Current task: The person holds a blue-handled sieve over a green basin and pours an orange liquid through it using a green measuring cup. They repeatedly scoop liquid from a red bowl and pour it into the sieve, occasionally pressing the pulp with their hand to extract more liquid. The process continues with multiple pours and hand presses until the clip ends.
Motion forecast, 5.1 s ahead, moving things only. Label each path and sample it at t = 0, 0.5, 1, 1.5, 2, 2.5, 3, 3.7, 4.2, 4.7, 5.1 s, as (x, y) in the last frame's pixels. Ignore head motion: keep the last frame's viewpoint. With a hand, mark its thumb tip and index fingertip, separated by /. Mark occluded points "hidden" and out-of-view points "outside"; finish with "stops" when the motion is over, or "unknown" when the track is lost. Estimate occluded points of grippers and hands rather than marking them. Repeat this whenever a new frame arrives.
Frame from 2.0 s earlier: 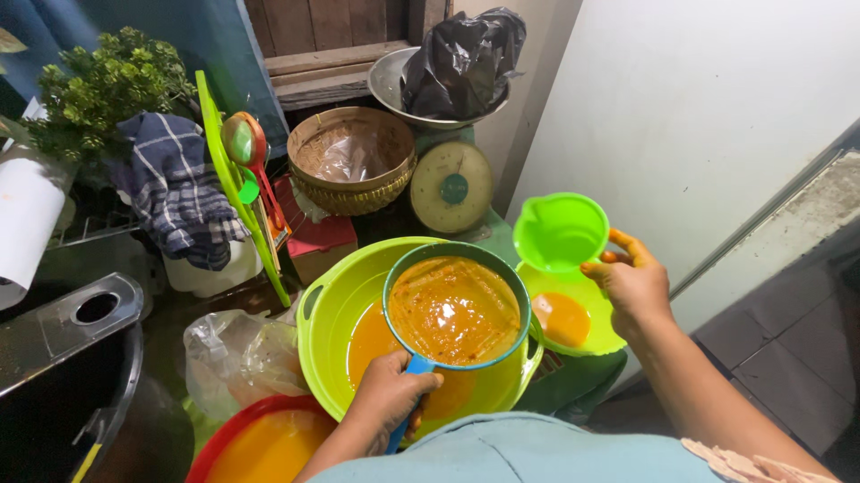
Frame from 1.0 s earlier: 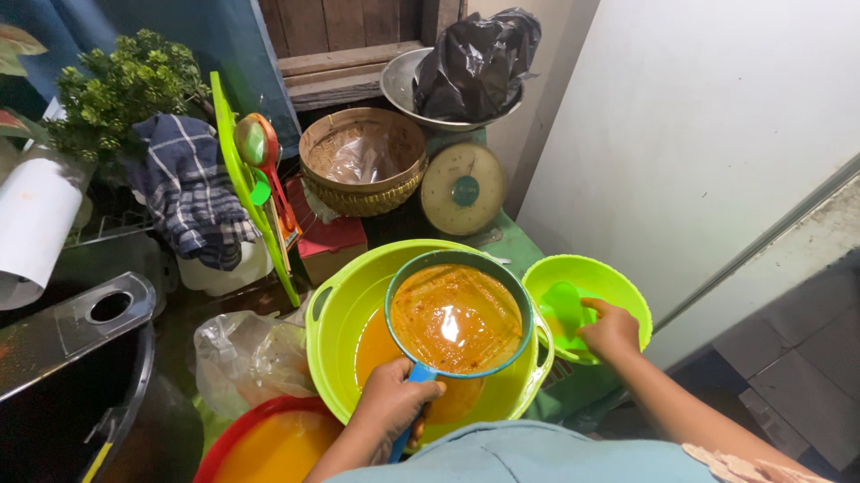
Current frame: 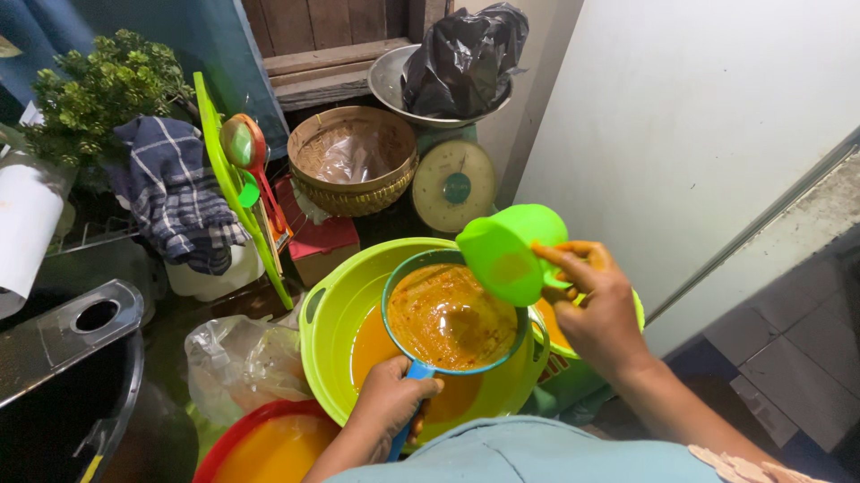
blue-handled sieve: (454, 313) (451, 312) (412, 297) (392, 290) (403, 292) (416, 306) (420, 307) (407, 313) (395, 316) (389, 316) (389, 310)
green measuring cup: (513, 252) (495, 259) (547, 276) (499, 351) (473, 367) stops
small lime-green bowl: (585, 309) (585, 309) (585, 309) (585, 309) (585, 309) (572, 311) (604, 249) (499, 179) (427, 201) (397, 222) (461, 169)
left hand: (439, 383)/(432, 385) (437, 381)/(429, 384) (406, 367)/(397, 372) (395, 360)/(384, 368) (405, 363)/(394, 371) (422, 380)/(414, 386) (427, 382)/(417, 388) (416, 388)/(407, 397) (408, 391)/(400, 398) (401, 391)/(395, 398) (403, 385)/(396, 393)
right hand: (547, 291)/(535, 247) (538, 297)/(527, 255) (586, 287)/(589, 284) (536, 347)/(536, 340) (556, 332)/(552, 344) (568, 343)/(557, 347) (610, 298)/(610, 296) (538, 229)/(538, 217) (486, 235)/(485, 219) (474, 241)/(477, 205) (502, 236)/(497, 228)

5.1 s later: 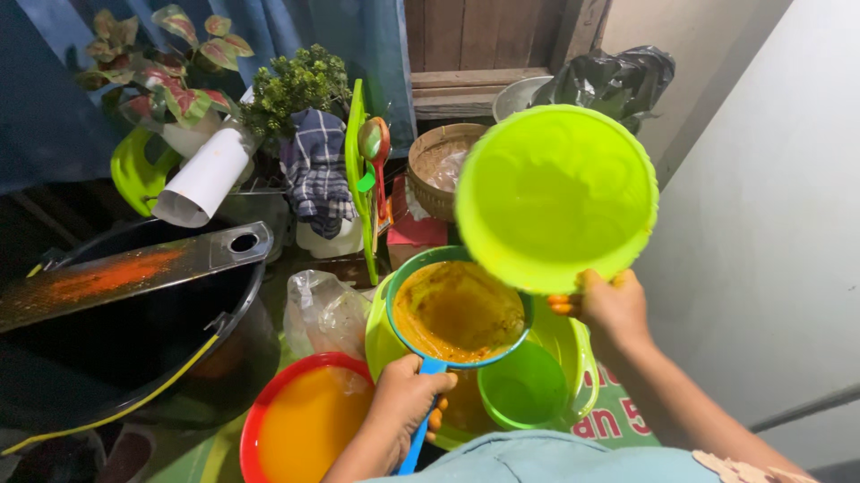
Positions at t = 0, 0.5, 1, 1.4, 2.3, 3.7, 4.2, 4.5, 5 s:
blue-handled sieve: (458, 307) (459, 312) (450, 320) (448, 314) (441, 305) (444, 296) (442, 302) (451, 303) (450, 300)
small lime-green bowl: (556, 199) (662, 317) (639, 361) (619, 354) stops
left hand: (451, 376)/(443, 381) (456, 382)/(448, 386) (451, 394)/(440, 397) (446, 388)/(436, 391) (424, 369)/(415, 372) (423, 362)/(416, 363) (423, 367)/(419, 366) stops
right hand: (586, 273)/(583, 264) (666, 360)/(653, 360) (678, 397)/(681, 400) (521, 306)/(508, 294) (437, 333)/(423, 316) (451, 302)/(435, 280) (455, 315)/(433, 300) (435, 302)/(414, 273) (442, 316)/(417, 299)

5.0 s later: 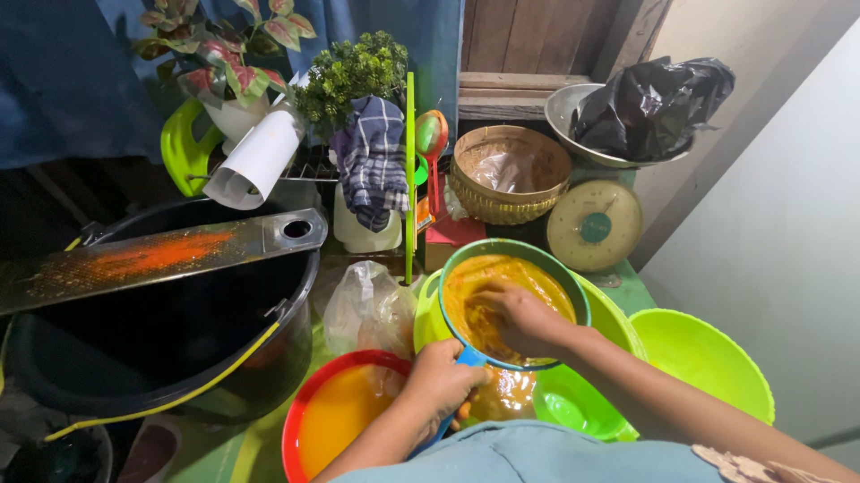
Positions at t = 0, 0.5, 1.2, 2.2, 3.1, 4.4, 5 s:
blue-handled sieve: (513, 305) (513, 307) (515, 312) (512, 313) (496, 331) (491, 327) (490, 314)
clear plastic bag: (368, 309) (368, 309) (368, 309) (368, 309) (368, 309) (364, 281) (363, 310)
left hand: (489, 374)/(481, 373) (488, 377)/(484, 374) (489, 379)/(485, 378) (486, 379)/(483, 376) (478, 388)/(476, 374) (473, 387)/(467, 381) (468, 379)/(467, 375)
right hand: (496, 321)/(470, 302) (505, 338)/(492, 322) (497, 342)/(489, 338) (507, 331)/(500, 326) (382, 287)/(369, 287) (364, 231)/(352, 216) (500, 247)/(496, 247)

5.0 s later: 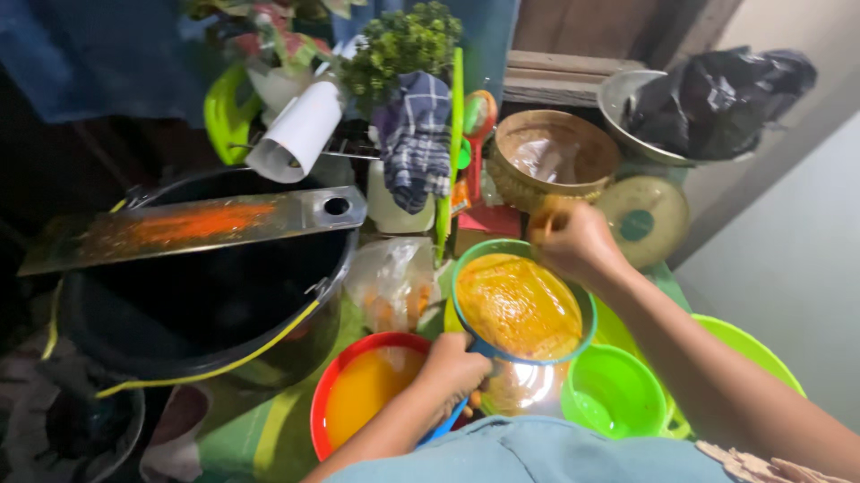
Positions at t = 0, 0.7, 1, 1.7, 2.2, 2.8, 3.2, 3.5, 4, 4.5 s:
blue-handled sieve: (523, 303) (558, 274) (558, 290) (613, 299) (630, 280) (603, 296) (571, 325) (586, 313) (732, 388) (721, 389)
green measuring cup: (613, 394) (613, 394) (613, 394) (597, 392) (603, 370) (496, 371) (419, 369) (425, 345) (434, 341) (528, 327)
left hand: (496, 366)/(494, 362) (557, 354)/(558, 351) (601, 407)/(599, 431) (612, 426)/(618, 437) (597, 395)/(582, 396) (450, 385)/(451, 425) (398, 396)/(388, 422) (402, 368)/(400, 391) (409, 363)/(407, 382) (501, 346)/(490, 364)
right hand: (538, 235)/(534, 235) (572, 319)/(553, 346) (606, 304)/(597, 321) (644, 326)/(628, 340) (660, 312)/(643, 330) (629, 328)/(613, 347) (605, 359)/(594, 374) (618, 357)/(600, 365) (731, 417)/(719, 411) (702, 409)/(697, 414)

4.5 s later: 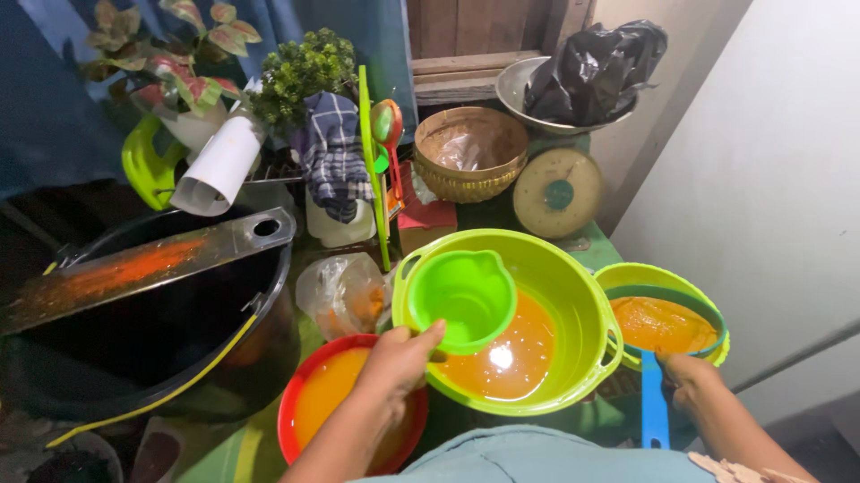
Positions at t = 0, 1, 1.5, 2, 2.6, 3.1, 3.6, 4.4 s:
green measuring cup: (461, 299) (670, 258) (721, 278) (713, 273) (545, 255) (472, 249) (463, 238) (467, 240)
clear plastic bag: (343, 294) (343, 294) (343, 294) (343, 294) (343, 294) (339, 290) (336, 259) (337, 270)
left hand: (443, 322)/(439, 340) (663, 278)/(652, 298) (698, 313)/(701, 314) (691, 302)/(688, 310) (469, 299)/(442, 284) (355, 311)/(333, 304) (358, 231)/(327, 207) (432, 275)/(426, 289)
right hand: (655, 347)/(653, 353) (696, 358)/(710, 357) (707, 322)/(698, 326) (717, 307)/(715, 314) (571, 294)/(567, 293) (498, 285)/(497, 284) (479, 272)/(481, 274) (478, 281)/(482, 283)

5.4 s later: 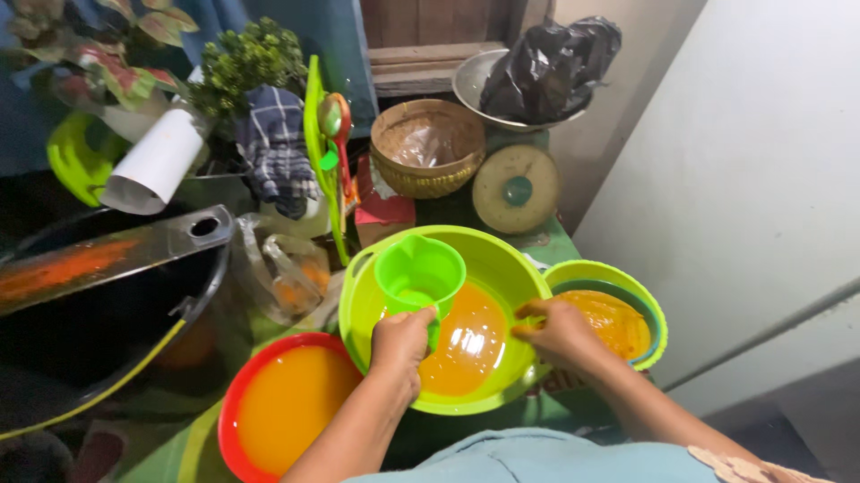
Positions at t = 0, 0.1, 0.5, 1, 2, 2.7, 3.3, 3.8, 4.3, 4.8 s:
blue-handled sieve: (601, 323) (601, 323) (601, 323) (601, 323) (627, 239) (421, 285) (415, 282) (420, 282) (417, 284) (432, 283)
green measuring cup: (419, 276) (429, 278) (530, 268) (591, 271) (497, 228) (285, 318) (279, 329) (273, 355) (285, 373) (292, 360)
left hand: (433, 307)/(433, 325) (442, 310)/(442, 327) (533, 304)/(531, 323) (590, 306)/(587, 324) (497, 263)/(492, 281) (294, 351)/(303, 355) (278, 368)/(273, 389) (302, 405)/(289, 400) (320, 404)/(298, 409) (264, 367)/(262, 386)
right hand: (517, 333)/(521, 317) (546, 326)/(553, 310) (608, 316)/(647, 285) (637, 364)/(679, 326) (642, 333)/(669, 314) (468, 361)/(480, 350) (429, 350)/(442, 353) (432, 346)/(442, 357) (430, 350)/(440, 358) (445, 351)/(456, 358)

